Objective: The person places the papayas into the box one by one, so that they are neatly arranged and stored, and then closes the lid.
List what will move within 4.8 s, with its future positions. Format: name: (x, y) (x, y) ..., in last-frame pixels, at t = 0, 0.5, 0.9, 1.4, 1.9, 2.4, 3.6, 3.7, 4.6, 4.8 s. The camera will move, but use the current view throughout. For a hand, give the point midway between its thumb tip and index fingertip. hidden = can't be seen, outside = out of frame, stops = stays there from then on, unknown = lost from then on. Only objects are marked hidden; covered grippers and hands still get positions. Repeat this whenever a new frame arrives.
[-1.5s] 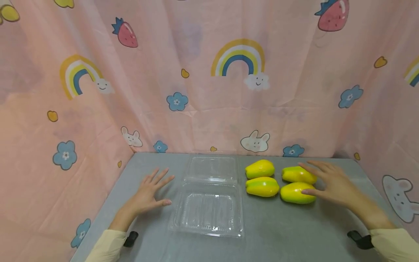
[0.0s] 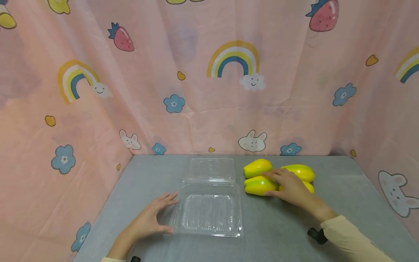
yellow-green papaya: (261, 186) (261, 186) (261, 186) (261, 185) (258, 180) (251, 178) (218, 178) (216, 178) (196, 186) (194, 187)
right hand: (268, 183) (265, 182) (264, 183) (266, 182) (264, 178) (257, 176) (224, 176) (222, 176) (204, 183) (201, 184)

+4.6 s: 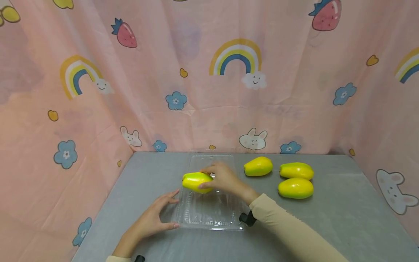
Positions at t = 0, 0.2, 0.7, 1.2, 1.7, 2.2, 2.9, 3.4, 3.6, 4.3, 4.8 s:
yellow-green papaya: (198, 183) (196, 184) (193, 188) (194, 190) stops
right hand: (205, 180) (203, 181) (201, 185) (201, 187) (202, 187) (202, 188) (203, 187) (204, 190) (204, 190) (205, 189) (206, 188)

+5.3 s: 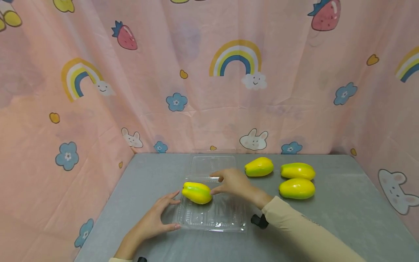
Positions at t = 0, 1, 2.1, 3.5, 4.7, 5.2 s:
yellow-green papaya: (259, 167) (259, 167) (259, 168) (258, 167) (238, 174) (230, 180)
right hand: (216, 184) (262, 160) (264, 162) (264, 162) (247, 170) (238, 176)

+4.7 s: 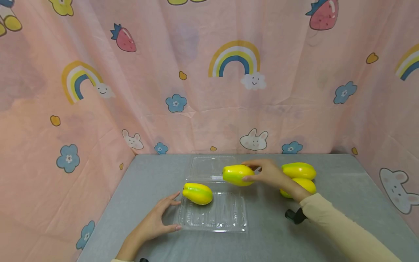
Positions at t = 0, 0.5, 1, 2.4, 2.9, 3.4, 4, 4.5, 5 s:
yellow-green papaya: (238, 175) (230, 180) (224, 186) (223, 192) stops
right hand: (247, 170) (238, 176) (233, 182) (232, 189) stops

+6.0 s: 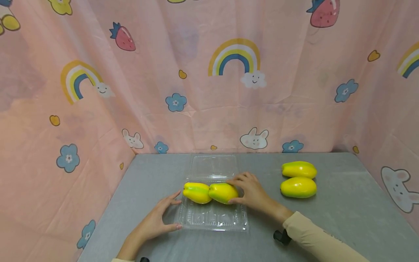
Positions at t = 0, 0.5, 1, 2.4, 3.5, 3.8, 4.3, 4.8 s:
right hand: (233, 191) (233, 190) (233, 192) (237, 188) (296, 181) (305, 182) stops

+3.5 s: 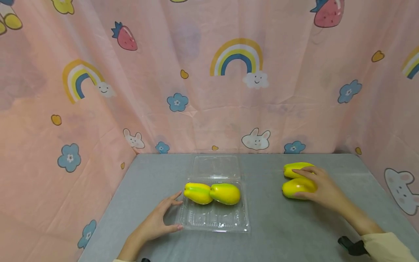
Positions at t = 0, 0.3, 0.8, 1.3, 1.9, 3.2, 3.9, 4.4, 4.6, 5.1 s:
yellow-green papaya: (300, 188) (300, 188) (300, 188) (300, 189) (301, 189) (294, 188) (283, 190) (270, 191) (264, 192) (248, 199)
right hand: (298, 182) (307, 184) (309, 185) (307, 187) (309, 187) (303, 186) (292, 187) (279, 187) (274, 188) (257, 195)

